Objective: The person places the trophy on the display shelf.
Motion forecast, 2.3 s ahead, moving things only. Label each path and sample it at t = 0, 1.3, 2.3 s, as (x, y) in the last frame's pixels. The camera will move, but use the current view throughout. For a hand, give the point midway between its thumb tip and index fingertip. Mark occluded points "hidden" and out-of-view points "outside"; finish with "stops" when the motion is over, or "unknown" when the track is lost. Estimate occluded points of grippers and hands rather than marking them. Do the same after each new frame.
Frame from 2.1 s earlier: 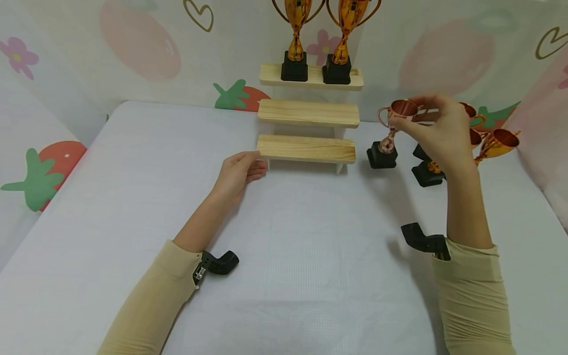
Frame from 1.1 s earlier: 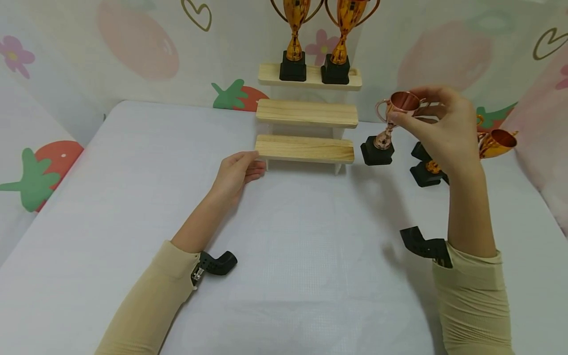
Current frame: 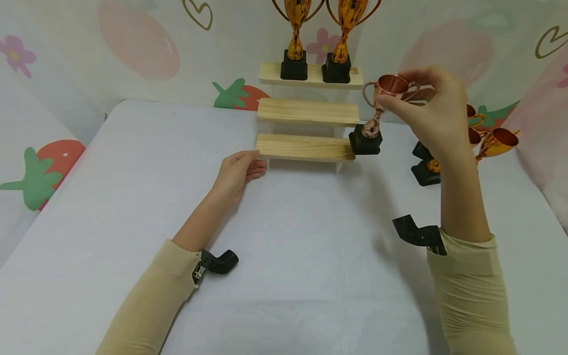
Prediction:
rose-gold trophy: (378, 114) (344, 95) (312, 81)
right hand: (379, 95) (343, 74) (311, 57)

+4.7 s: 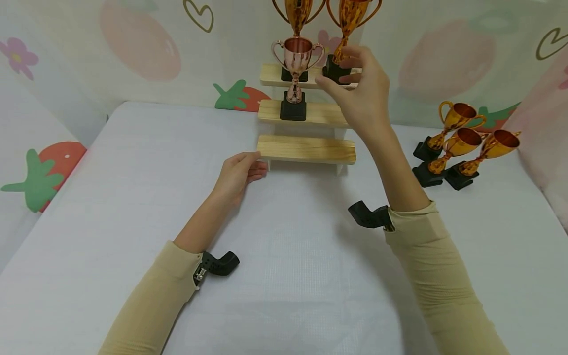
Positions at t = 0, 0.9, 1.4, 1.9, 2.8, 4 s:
right hand: (323, 71) (372, 98) (410, 107) (438, 112) (461, 120) (447, 141)

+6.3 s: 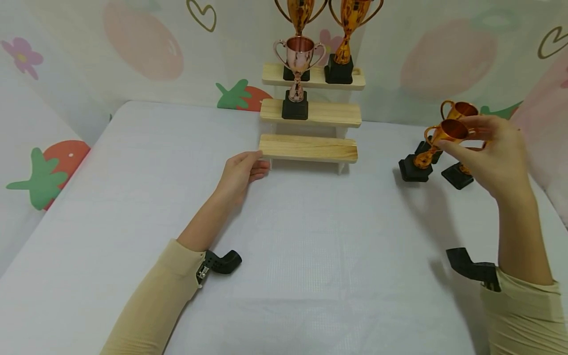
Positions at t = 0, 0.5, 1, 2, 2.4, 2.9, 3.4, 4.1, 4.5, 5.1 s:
gold trophy with black base: (432, 151) (428, 151) (424, 149) (409, 112) (402, 91) (382, 78) (364, 74) (348, 76) (344, 80) (344, 81)
right hand: (431, 136) (429, 135) (424, 133) (407, 93) (404, 69) (387, 52) (368, 49) (351, 53) (345, 60) (347, 60)

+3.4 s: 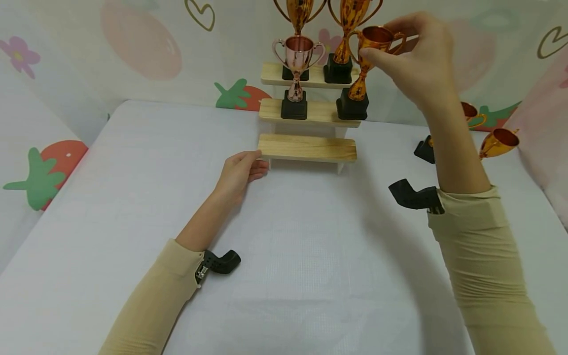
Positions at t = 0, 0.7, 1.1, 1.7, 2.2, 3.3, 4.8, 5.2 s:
gold trophy with black base: (363, 74) (347, 76) (344, 79) stops
right hand: (368, 48) (350, 53) (345, 59) (346, 60) (366, 65) (414, 95) (468, 103) (470, 104)

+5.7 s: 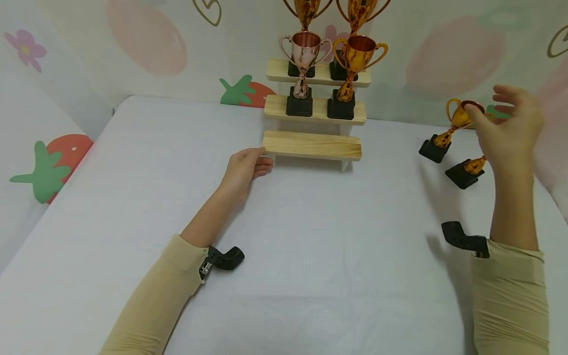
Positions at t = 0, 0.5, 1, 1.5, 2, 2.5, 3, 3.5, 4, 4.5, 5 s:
gold trophy with black base: (451, 130) (451, 130) (451, 130) (450, 129) (450, 129) (447, 130) (442, 130) (431, 131) (422, 130) (415, 127) (410, 125)
right hand: (465, 101) (459, 100) (451, 105) (447, 105) (449, 109) (445, 109) (436, 111) (427, 112) (418, 112) (411, 110) (407, 108)

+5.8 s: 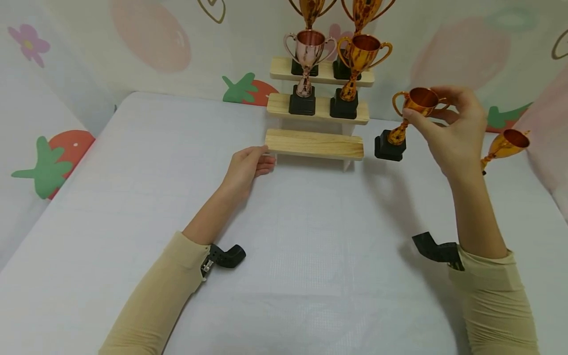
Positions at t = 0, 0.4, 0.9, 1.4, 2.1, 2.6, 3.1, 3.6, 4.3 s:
gold trophy with black base: (405, 123) (388, 122) (369, 121) (349, 120) (322, 117) (308, 114) (302, 115) stops
right hand: (402, 107) (387, 103) (369, 101) (348, 100) (319, 96) (306, 95) (299, 95) (298, 95) (311, 99)

